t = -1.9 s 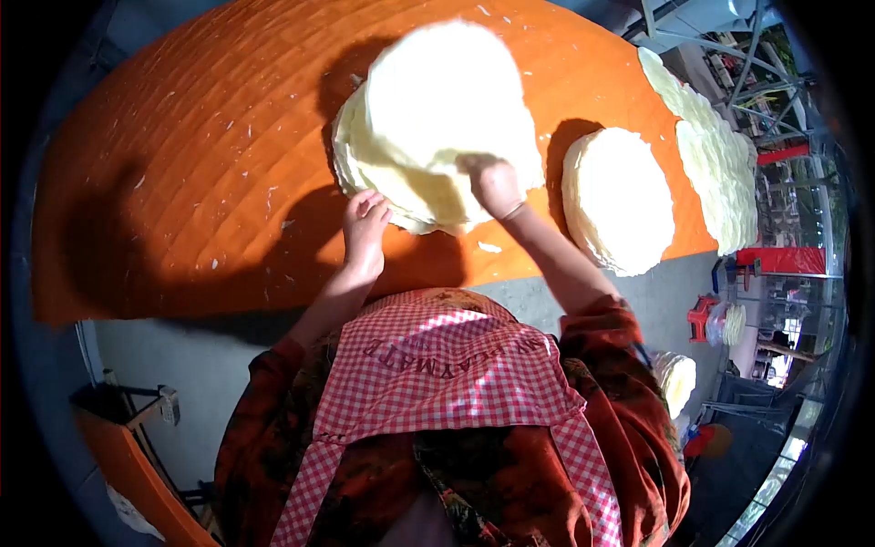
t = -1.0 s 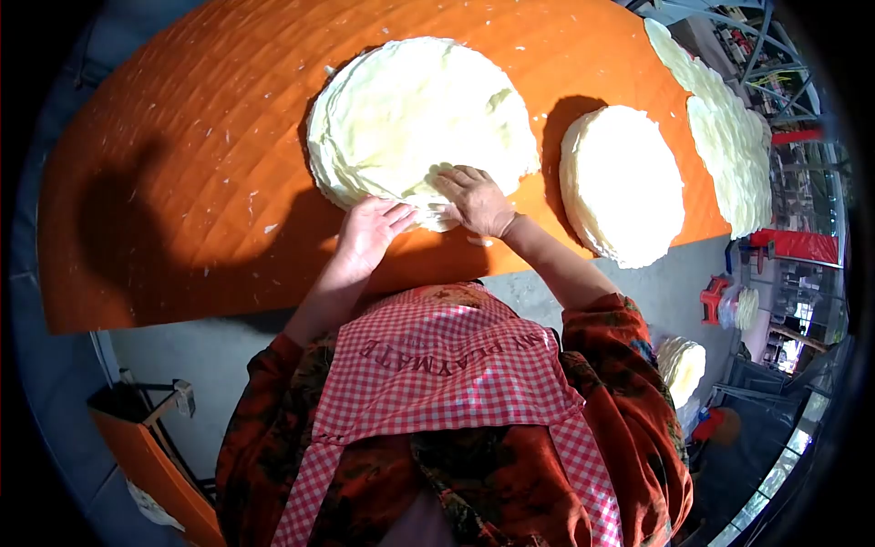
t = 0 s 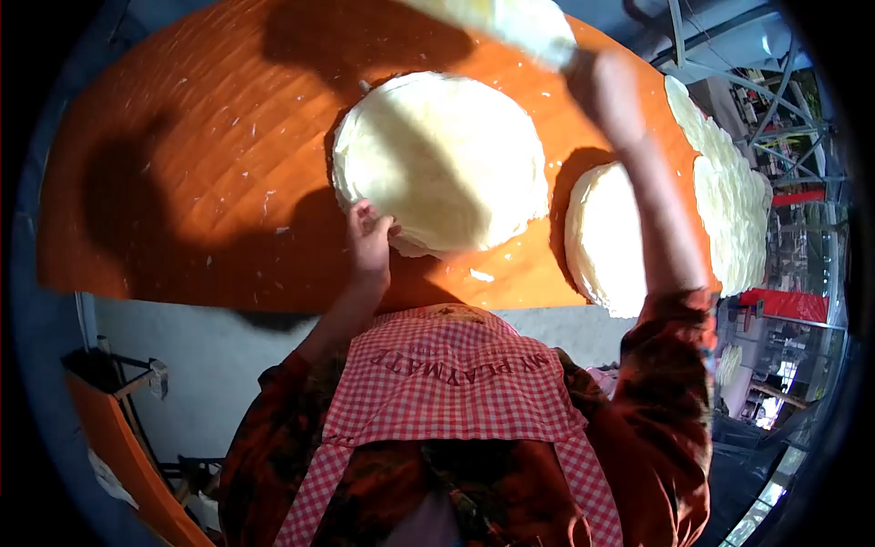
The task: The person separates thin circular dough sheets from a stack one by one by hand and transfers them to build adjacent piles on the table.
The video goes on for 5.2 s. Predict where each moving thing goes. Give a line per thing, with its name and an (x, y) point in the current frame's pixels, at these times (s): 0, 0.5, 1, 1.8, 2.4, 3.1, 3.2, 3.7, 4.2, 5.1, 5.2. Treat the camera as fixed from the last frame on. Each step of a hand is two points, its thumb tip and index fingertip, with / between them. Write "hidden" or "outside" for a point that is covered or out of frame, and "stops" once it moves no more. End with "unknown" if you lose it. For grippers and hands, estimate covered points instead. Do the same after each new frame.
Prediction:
bunch of thin round dough sheets: (495, 19) (444, 144) (451, 69) (458, 148) (460, 154) (473, 97) (470, 126) (457, 187) (460, 186) (473, 175) (473, 183)
left hand: (390, 217)/(373, 202) (388, 211)/(386, 211) (362, 206)/(363, 200) (404, 216)/(397, 212) (385, 217)/(381, 211) (371, 182)/(387, 169) (370, 189)/(382, 172) (388, 209)/(379, 196) (378, 194)/(383, 194) (407, 193)/(407, 181) (402, 211)/(404, 204)
right hand: (563, 70)/(562, 62) (470, 217)/(463, 203) (537, 106)/(533, 102) (473, 235)/(470, 203) (469, 241)/(466, 205) (599, 53)/(589, 42) (577, 95)/(566, 86) (537, 191)/(527, 191) (507, 217)/(529, 204) (478, 290)/(466, 294) (507, 277)/(484, 269)

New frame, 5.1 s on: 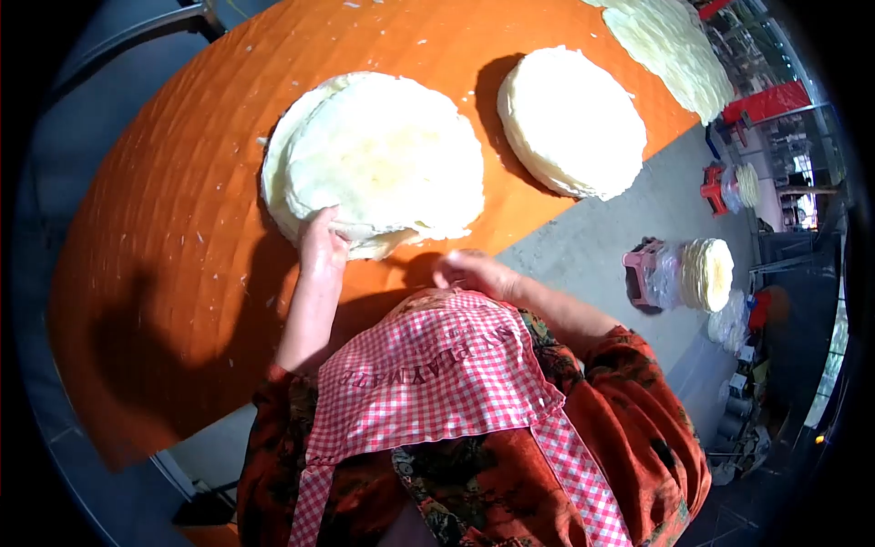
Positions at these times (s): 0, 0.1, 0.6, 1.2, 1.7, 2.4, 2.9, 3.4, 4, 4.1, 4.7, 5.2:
bunch of thin round dough sheets: (386, 156) (392, 161) (407, 180) (415, 176) (417, 181) (409, 182) (406, 179) (394, 174) (428, 195) (434, 191) (612, 100) (606, 120)
left hand: (338, 209)/(335, 198) (346, 226)/(346, 218) (336, 218)/(321, 207) (455, 202)/(455, 167) (453, 205)/(455, 170) (325, 168)/(305, 150) (321, 188)/(299, 178) (308, 192)/(291, 181) (387, 257)/(387, 242) (389, 260)/(388, 240) (557, 127)/(550, 111) (549, 127)/(526, 123)
right hand: (450, 253)/(444, 262) (470, 225)/(448, 230) (483, 206)/(479, 204) (493, 189)/(497, 196) (548, 235)/(543, 236) (547, 240)/(546, 238) (482, 189)/(492, 191) (464, 165)/(464, 145) (499, 200)/(503, 178) (505, 170)/(506, 149) (652, 152)/(649, 143) (652, 152)/(647, 154)

